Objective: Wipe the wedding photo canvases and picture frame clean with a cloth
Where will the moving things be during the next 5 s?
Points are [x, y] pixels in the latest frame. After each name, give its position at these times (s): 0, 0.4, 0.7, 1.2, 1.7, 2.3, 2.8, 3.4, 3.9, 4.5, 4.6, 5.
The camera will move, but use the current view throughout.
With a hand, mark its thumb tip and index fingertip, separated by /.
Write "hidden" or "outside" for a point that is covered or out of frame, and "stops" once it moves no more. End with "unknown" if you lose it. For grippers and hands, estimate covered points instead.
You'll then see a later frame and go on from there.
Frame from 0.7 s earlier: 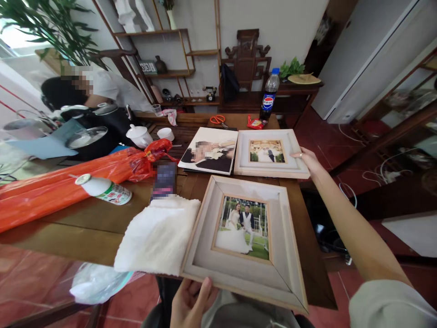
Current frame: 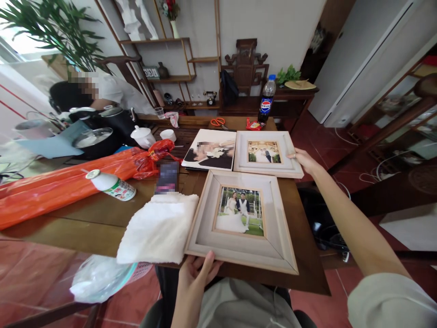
white cleaning cloth: [160, 228] [160, 228] [160, 228] [160, 228] [160, 224] [204, 199] [204, 202] [202, 202] [208, 187] [209, 189] [213, 183] [222, 232]
left hand: [216, 251]/[205, 242] [216, 254]/[207, 244] [217, 258]/[211, 255] [158, 268]/[167, 247] [167, 260]/[168, 261] [193, 224]/[197, 214] [205, 229]/[220, 221] [208, 225]/[219, 215] [206, 207]/[219, 202] [216, 212]/[226, 203] [218, 204]/[228, 198] [227, 262]/[236, 260]
right hand: [286, 156]/[284, 150] [286, 157]/[284, 152] [298, 164]/[302, 152] [273, 220]/[276, 200] [274, 221]/[274, 203] [275, 221]/[273, 203] [274, 223]/[264, 211] stops

